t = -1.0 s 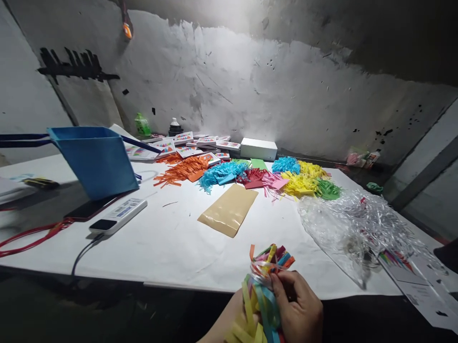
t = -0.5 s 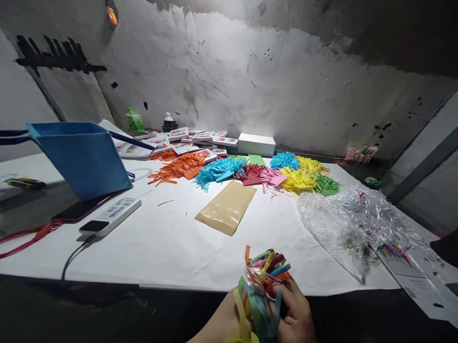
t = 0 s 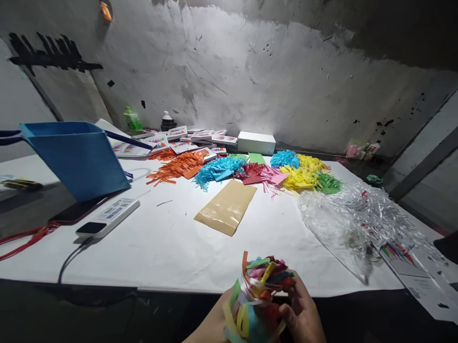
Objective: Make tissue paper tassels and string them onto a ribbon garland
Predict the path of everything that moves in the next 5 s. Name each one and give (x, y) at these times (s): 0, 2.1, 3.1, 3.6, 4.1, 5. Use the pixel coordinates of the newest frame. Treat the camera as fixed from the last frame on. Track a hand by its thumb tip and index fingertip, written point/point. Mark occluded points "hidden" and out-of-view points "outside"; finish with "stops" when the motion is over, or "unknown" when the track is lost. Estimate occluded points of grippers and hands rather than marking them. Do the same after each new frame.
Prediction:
multicolored tissue tassel bundle: (258, 303) (272, 249) stops
flat printed packaging box with hang tab: (417, 278) outside (323, 328) (325, 325) (321, 305) (310, 328)
right hand: (281, 314)/(264, 281) outside (365, 324)/(361, 328) outside unknown

